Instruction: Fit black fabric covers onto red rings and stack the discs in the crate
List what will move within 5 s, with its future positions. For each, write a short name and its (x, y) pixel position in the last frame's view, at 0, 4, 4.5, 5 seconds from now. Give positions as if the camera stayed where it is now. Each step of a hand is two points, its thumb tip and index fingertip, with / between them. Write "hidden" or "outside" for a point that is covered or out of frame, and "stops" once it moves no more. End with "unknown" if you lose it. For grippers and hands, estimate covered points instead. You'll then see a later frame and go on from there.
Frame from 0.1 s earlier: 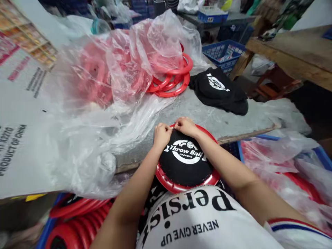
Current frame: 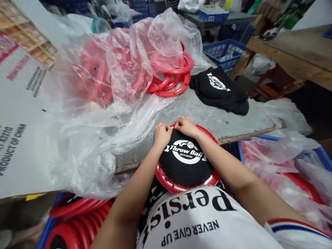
red ring with black Throw Ball fabric cover: (186, 156) (190, 153) (191, 154) (189, 149)
right hand: (177, 125)/(176, 128) (192, 123)/(191, 123) stops

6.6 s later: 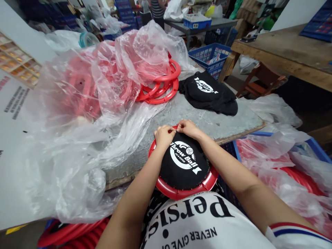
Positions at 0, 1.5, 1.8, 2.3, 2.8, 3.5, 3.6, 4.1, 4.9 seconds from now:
left hand: (173, 132)/(175, 132) (170, 129)/(172, 132) (170, 129)/(172, 132) (164, 131)/(169, 129) (172, 135)/(173, 135) (170, 132)/(172, 135) (170, 132)/(172, 134) (170, 132)/(172, 134) (164, 132)/(169, 129)

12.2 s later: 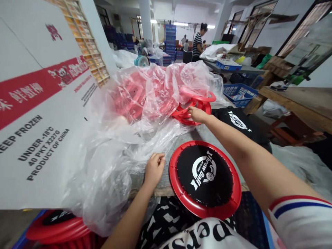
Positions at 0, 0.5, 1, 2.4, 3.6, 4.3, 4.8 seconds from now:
red ring with black Throw Ball fabric cover: (204, 178) (204, 178) (204, 178) (208, 176) outside outside outside
plain red plastic ring: (196, 96) (189, 104) hidden (205, 178) outside outside outside
left hand: (164, 158)/(166, 156) (164, 158)/(166, 157) (165, 158)/(165, 155) (179, 169)/(179, 160) outside/(213, 228) outside/(183, 227) outside/(163, 217)
right hand: (190, 110)/(189, 114) (201, 97)/(199, 98) unknown

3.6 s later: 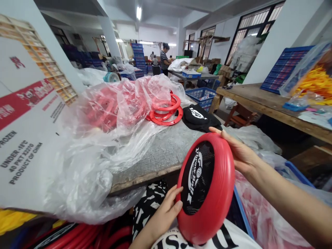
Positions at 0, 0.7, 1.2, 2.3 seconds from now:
red ring with black Throw Ball fabric cover: (198, 180) (169, 200) (165, 203) (177, 214)
plain red plastic ring: (206, 187) (166, 196) (164, 190) (173, 201)
left hand: (181, 200)/(182, 189) (156, 204)/(154, 187) (142, 204)/(136, 180) (165, 241)/(163, 234)
right hand: (217, 131)/(211, 129) (186, 163)/(183, 153) (181, 191)/(185, 182) (201, 198)/(197, 199)

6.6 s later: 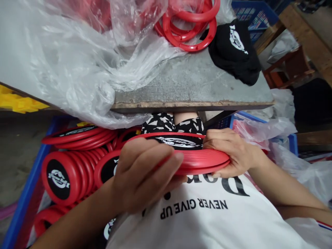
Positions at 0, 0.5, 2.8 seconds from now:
red ring with black Throw Ball fabric cover: (176, 149) (197, 133) (179, 135)
plain red plastic ring: (177, 154) (198, 127) (180, 140)
right hand: (213, 179)/(205, 156) (209, 144)/(202, 126) (228, 153)/(207, 146)

